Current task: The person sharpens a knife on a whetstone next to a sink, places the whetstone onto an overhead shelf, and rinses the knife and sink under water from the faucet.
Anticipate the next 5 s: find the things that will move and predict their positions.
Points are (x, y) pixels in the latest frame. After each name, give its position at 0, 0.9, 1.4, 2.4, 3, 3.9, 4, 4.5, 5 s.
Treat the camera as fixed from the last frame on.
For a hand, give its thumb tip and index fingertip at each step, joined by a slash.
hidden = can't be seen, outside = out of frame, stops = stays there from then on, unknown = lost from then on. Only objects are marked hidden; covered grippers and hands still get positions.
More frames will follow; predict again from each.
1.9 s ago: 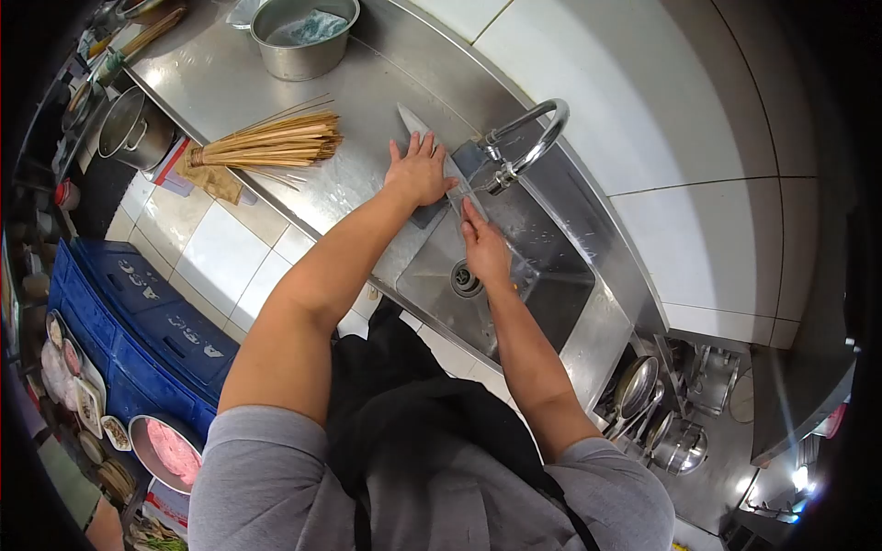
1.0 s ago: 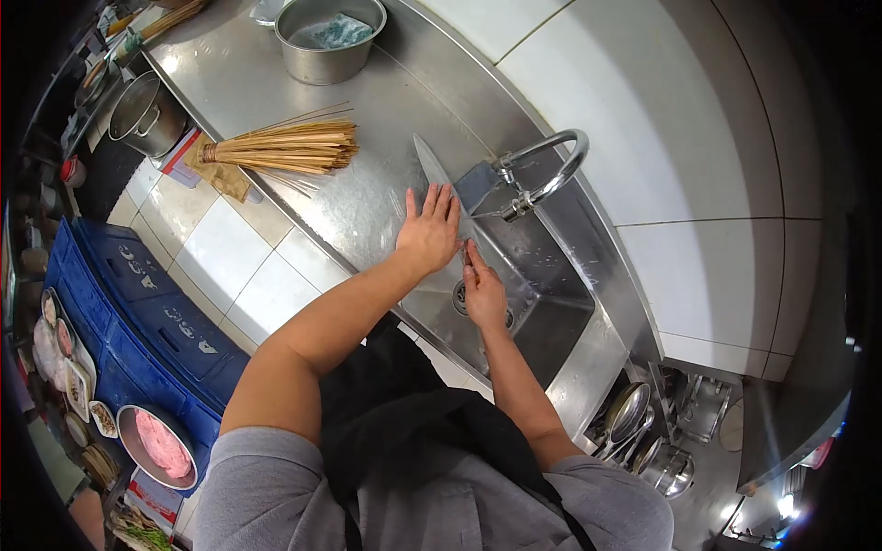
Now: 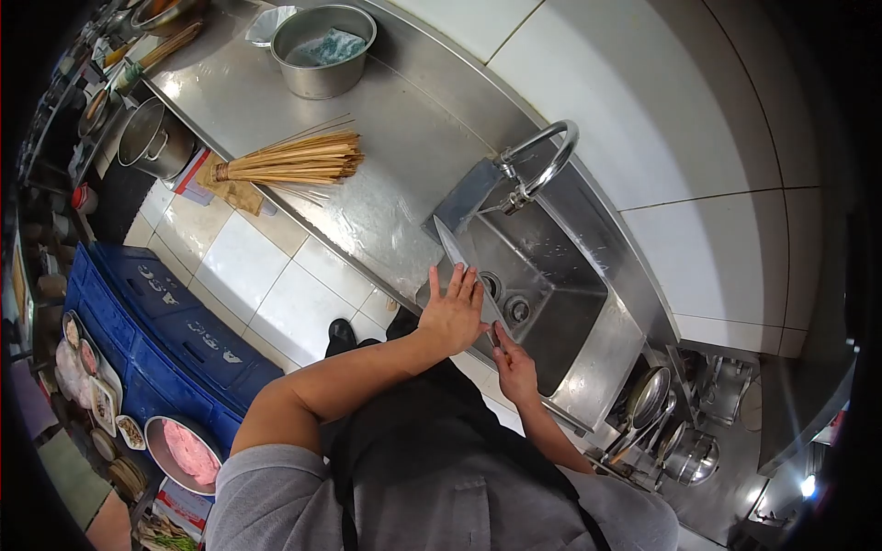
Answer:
yellow-handled chef's knife: (480, 295) (493, 251) (500, 268) (487, 290) (450, 250) (472, 288) (467, 260) (487, 288) (500, 248)
blue-grey rectangular whetstone: (463, 200) (455, 182) (466, 209) (480, 192) stops
left hand: (484, 324)/(475, 280) (416, 208)/(408, 180) (446, 247)/(432, 216) (480, 290)/(477, 245) unknown
right hand: (494, 348)/(498, 321) (495, 297)/(505, 272) (499, 316)/(511, 290) (493, 335)/(500, 308) (462, 299)/(468, 269) (480, 337)/(486, 307) (474, 312)/(480, 284) (490, 335)/(498, 309) (499, 298)/(508, 273)

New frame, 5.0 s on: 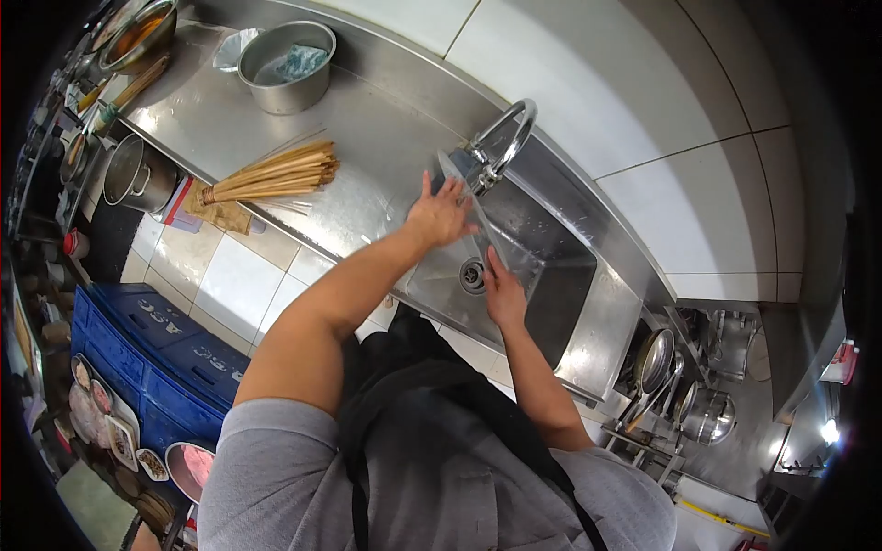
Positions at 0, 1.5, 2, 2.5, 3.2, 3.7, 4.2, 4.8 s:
yellow-handled chef's knife: (481, 230) (464, 198) (459, 191) (456, 193) (459, 221) (458, 202) (459, 192) (447, 190)
left hand: (472, 236)/(469, 202) (465, 216)/(450, 174) (461, 206)/(445, 164) (456, 205)/(436, 166) (466, 247)/(453, 206) (467, 231)/(457, 194) (466, 218)/(456, 183) (455, 223)/(444, 184)
right hand: (487, 278)/(493, 253) (474, 244)/(478, 218) (473, 236)/(475, 212) (471, 234)/(471, 211) (468, 252)/(473, 227) (466, 235)/(474, 213) (469, 228)/(477, 207) (457, 222)/(461, 199)

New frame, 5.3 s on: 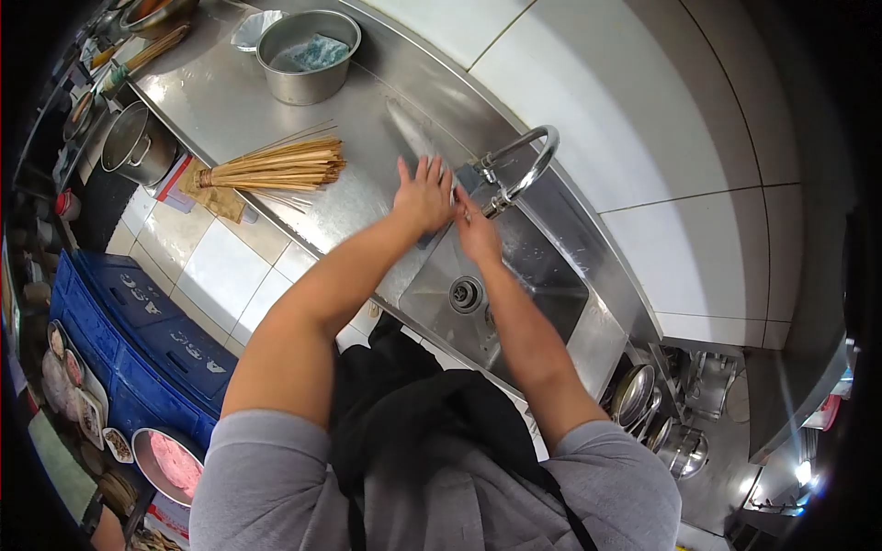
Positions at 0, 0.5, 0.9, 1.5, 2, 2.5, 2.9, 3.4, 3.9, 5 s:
yellow-handled chef's knife: (446, 176) (448, 177) (448, 174) (490, 291) (483, 264) (476, 288) (481, 239) (470, 211) (483, 208) (491, 247)
right hand: (454, 210)/(460, 188) (459, 210)/(462, 187) (457, 204)/(460, 183) (493, 334)/(502, 309) (488, 306)/(497, 280) (482, 327)/(490, 300) (484, 285)/(495, 260) (475, 254)/(484, 229) (486, 255)/(495, 230) (487, 296)/(499, 270)

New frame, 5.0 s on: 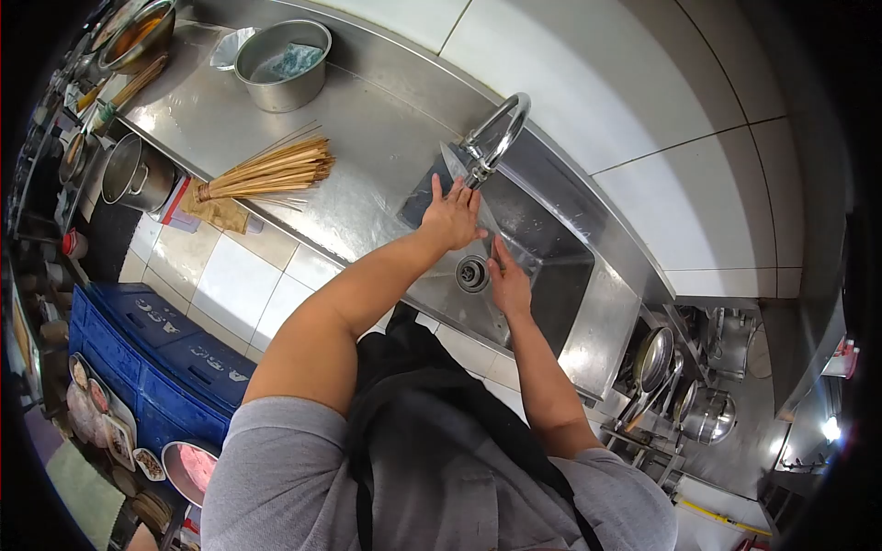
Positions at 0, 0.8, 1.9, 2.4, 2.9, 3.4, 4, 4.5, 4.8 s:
yellow-handled chef's knife: (485, 220) (459, 230) (447, 195) (441, 162) (428, 151) (424, 150) (479, 256) (444, 155) (429, 239)
left hand: (482, 237)/(472, 193) (462, 241)/(446, 198) (452, 212)/(434, 179) (445, 176)/(424, 147) (432, 168)/(410, 142) (432, 168)/(408, 139) (480, 280)/(468, 246) (437, 160)/(419, 127) (373, 198)/(364, 184)
right hand: (487, 268)/(497, 242) (472, 267)/(478, 239) (459, 230)/(465, 205) (455, 197)/(457, 173) (446, 189)/(446, 166) (444, 182)/(444, 158) (492, 301)/(496, 275) (448, 211)/(458, 180) (449, 285)/(456, 244)

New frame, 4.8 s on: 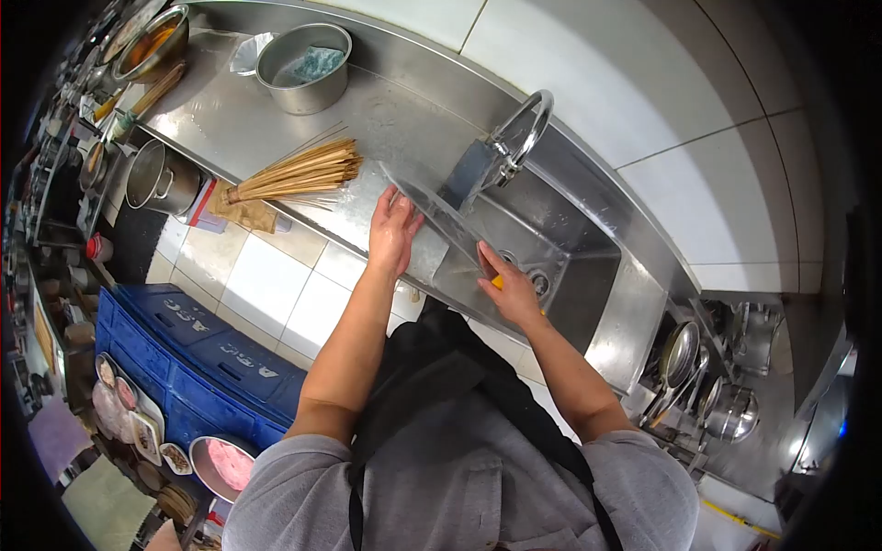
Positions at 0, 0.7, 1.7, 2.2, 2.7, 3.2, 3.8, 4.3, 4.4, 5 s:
yellow-handled chef's knife: (459, 236) (464, 274) (519, 275) (506, 259) (508, 240) (505, 267) (507, 262) (502, 263) (500, 254) (483, 198)
left hand: (402, 197)/(393, 183) (413, 222)/(422, 206) (541, 244)/(534, 226) (537, 243)/(522, 220) (513, 228)/(508, 198) unknown
right hand: (479, 281)/(485, 240) (490, 332)/(484, 288) (542, 297)/(537, 303) (530, 287)/(527, 296) (533, 261)/(530, 270) (530, 294)/(526, 298) (531, 306)/(523, 270) (526, 306)/(517, 270) (524, 297)/(515, 261) (500, 236)/(493, 202)

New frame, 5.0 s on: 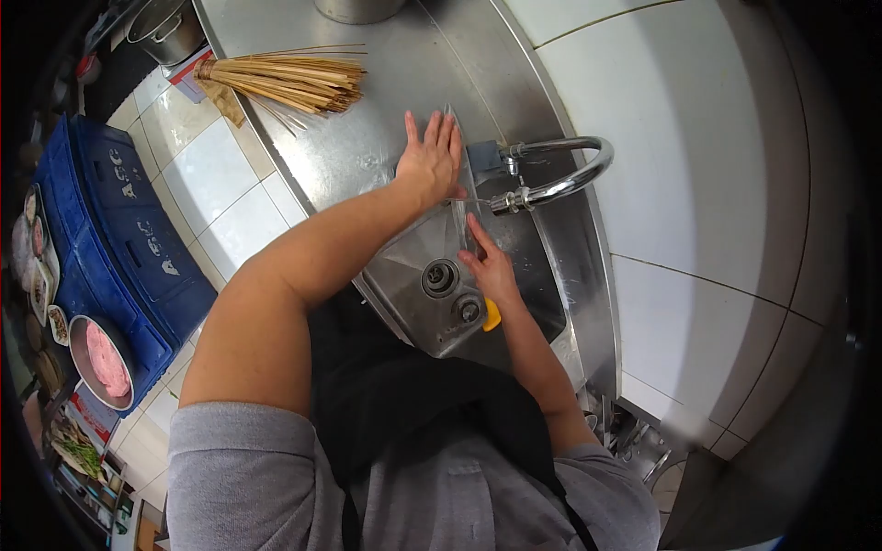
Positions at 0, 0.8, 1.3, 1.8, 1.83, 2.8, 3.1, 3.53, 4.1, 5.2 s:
yellow-handled chef's knife: (464, 207) (488, 217) (477, 240) (472, 244) (469, 247) (472, 190) (477, 185) (447, 192) (476, 151) (418, 237)
blue-grey rectangular whetstone: (469, 161) (459, 177) (457, 199) (460, 217) (477, 203) stops
right hand: (459, 255)/(471, 217) (478, 265)/(495, 225) (468, 287)/(484, 245) (466, 297)/(478, 256) (463, 302)/(474, 261) (466, 230)/(479, 200) (468, 225)/(479, 190) (441, 238)/(451, 201) (467, 192)/(485, 152) (423, 301)/(462, 258)

